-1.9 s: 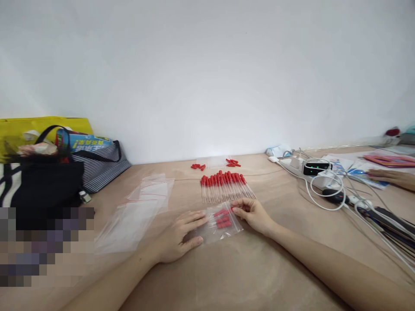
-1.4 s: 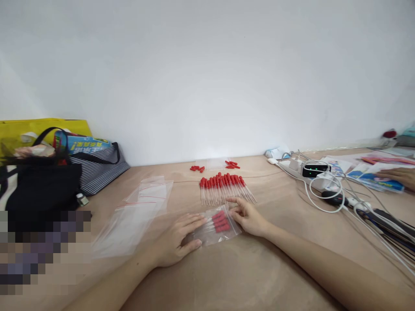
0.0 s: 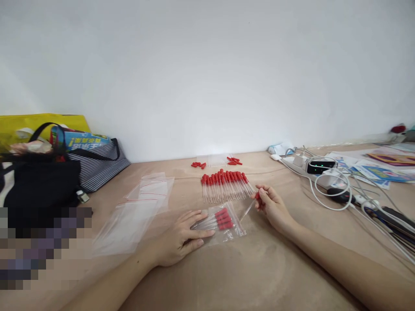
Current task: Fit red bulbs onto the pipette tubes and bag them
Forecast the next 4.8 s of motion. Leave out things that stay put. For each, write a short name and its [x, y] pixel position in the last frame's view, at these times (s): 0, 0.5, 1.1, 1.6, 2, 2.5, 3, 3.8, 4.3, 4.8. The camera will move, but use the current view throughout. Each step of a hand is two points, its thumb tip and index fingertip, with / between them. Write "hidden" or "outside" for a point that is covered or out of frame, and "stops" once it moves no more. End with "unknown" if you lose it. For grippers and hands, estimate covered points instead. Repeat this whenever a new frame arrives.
clear zip bag: [218, 223] [218, 223] [217, 222] [217, 222] [215, 224] [215, 224] [216, 226] [189, 230] [180, 190] [180, 190]
pipette with red bulb: [250, 206] [246, 213] [244, 216] [227, 227] [220, 229] [220, 232] [220, 233] [194, 232] hidden hidden
right hand: [259, 188]/[257, 188] [255, 199]/[255, 201] [253, 203]/[256, 206] [237, 218]/[239, 224] [232, 223]/[230, 225] [234, 217]/[240, 217] [236, 228]/[235, 215] [233, 229]/[231, 215] [234, 227]/[232, 213] [235, 228]/[232, 218]

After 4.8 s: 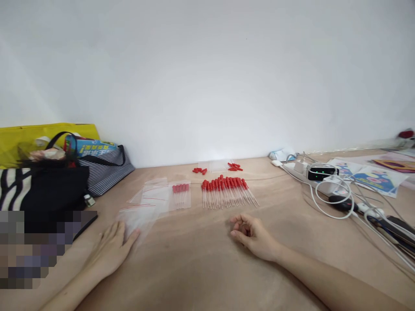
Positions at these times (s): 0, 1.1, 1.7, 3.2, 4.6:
pipette with red bulb: hidden [230, 186] [239, 183] [221, 239] [221, 234]
right hand: [233, 234]/[231, 225] [223, 175]/[226, 175] [242, 168]/[242, 172] [232, 236]/[232, 237] [228, 176]/[227, 179]

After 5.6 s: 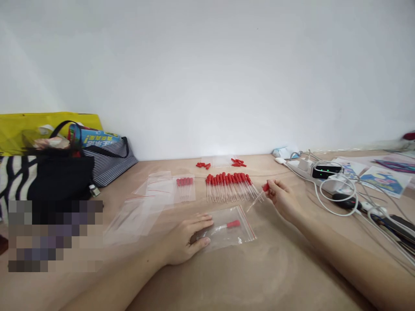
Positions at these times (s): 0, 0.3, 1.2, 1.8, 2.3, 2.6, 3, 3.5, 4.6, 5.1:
pipette with red bulb: [258, 198] [251, 203] [224, 221] [224, 221] [224, 221] [224, 221] [224, 221] hidden hidden hidden
pipette with red bulb: hidden hidden hidden [250, 182] [257, 201] [252, 201] [246, 205] [232, 216] [222, 217] [222, 217]
right hand: [267, 179]/[268, 185] [260, 190]/[261, 195] [246, 190]/[246, 197] [244, 171]/[245, 171] [269, 185]/[270, 186] [263, 191]/[265, 192] [257, 195]/[258, 196] [241, 215]/[241, 207] [239, 201]/[237, 204] [239, 175]/[238, 175]

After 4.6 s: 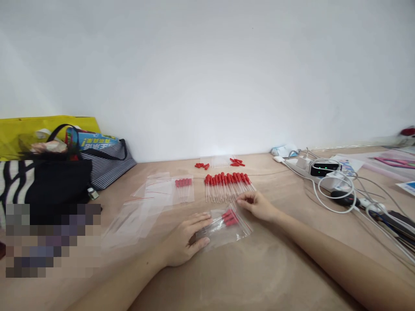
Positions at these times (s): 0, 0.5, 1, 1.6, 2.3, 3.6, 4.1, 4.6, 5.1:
pipette with red bulb: hidden [244, 185] [257, 192] [244, 211] [227, 223] hidden hidden hidden hidden
pipette with red bulb: hidden hidden hidden hidden hidden [248, 189] [253, 208] [257, 204] [244, 214]
left hand: [207, 241]/[215, 221] [206, 241]/[214, 222] [206, 241]/[220, 235] [206, 239]/[213, 212] [207, 239]/[215, 214] [207, 238]/[213, 219] stops
right hand: [238, 201]/[236, 204] [237, 175]/[237, 175] [262, 173]/[262, 171] [256, 200]/[254, 200] [240, 227]/[240, 225] [248, 169]/[249, 168] [265, 193]/[263, 191] [273, 192]/[270, 189] [256, 206]/[255, 207]

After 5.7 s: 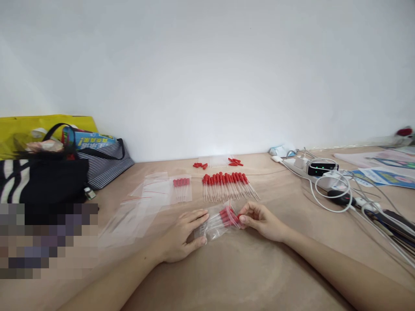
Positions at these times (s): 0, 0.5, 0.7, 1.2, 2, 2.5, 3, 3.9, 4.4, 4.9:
clear zip bag: [217, 222] [217, 223] [217, 223] [218, 223] [211, 233] [194, 224] [190, 209] [184, 188] stops
clear zip bag: hidden hidden hidden hidden hidden hidden hidden [148, 252] [212, 217] [213, 221]
left hand: [204, 239]/[211, 217] [204, 242]/[213, 218] [204, 243]/[213, 221] [204, 243]/[213, 220] [209, 225]/[206, 207] [202, 219]/[198, 213] unknown
right hand: [241, 219]/[242, 219] [239, 230]/[237, 224] [240, 226]/[236, 227] [239, 224]/[247, 227] [226, 216]/[229, 221] [231, 217]/[231, 211] [234, 217]/[235, 213] [238, 205]/[237, 206] [228, 183]/[230, 188] [236, 177]/[238, 180]

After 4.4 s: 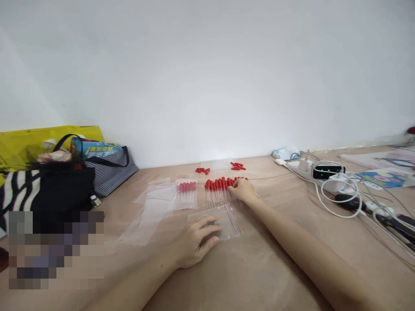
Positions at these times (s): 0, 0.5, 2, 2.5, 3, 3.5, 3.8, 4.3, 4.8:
clear zip bag: [215, 225] [216, 229] [219, 227] [220, 230] [222, 227] [223, 226] [224, 226] [224, 226] [226, 229]
pipette with red bulb: [233, 191] [240, 187] [230, 219] [224, 226] stops
pipette with red bulb: hidden hidden hidden hidden hidden hidden hidden [245, 189] [255, 201]
left hand: [217, 239]/[224, 231] [213, 246]/[222, 233] [207, 246]/[214, 221] [210, 248]/[217, 222] [208, 239]/[213, 226] [207, 239]/[217, 232] [207, 244]/[218, 234] [208, 245]/[217, 228] [209, 249]/[217, 223]
right hand: [231, 188]/[233, 193] [239, 183]/[241, 185] [236, 218]/[240, 216] [235, 225]/[238, 222] [235, 218]/[235, 219] [240, 190]/[242, 191] [237, 190]/[237, 184] [242, 186]/[241, 183] [254, 196]/[260, 183]

